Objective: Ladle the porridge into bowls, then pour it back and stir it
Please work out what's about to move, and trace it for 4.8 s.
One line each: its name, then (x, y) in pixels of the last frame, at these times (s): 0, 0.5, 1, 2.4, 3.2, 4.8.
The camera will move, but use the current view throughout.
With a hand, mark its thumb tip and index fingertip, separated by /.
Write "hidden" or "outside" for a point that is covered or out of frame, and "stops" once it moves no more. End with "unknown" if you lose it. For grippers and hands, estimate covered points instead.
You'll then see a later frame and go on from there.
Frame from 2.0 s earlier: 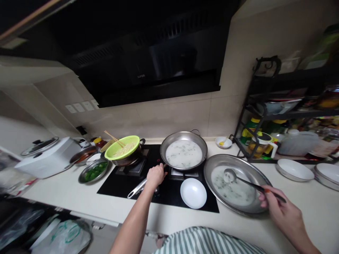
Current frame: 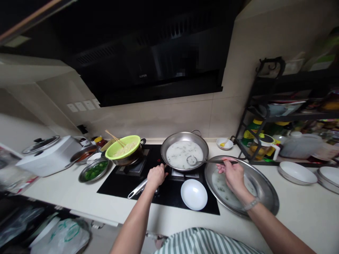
metal ladle with black handle: (211, 162) (217, 161) (263, 181) (208, 162) (213, 160) (275, 188)
right hand: (223, 158)/(224, 158) (230, 158)/(230, 159) (276, 181)/(277, 181) (218, 158)/(218, 158) (224, 158)/(226, 157) (286, 190)/(289, 191)

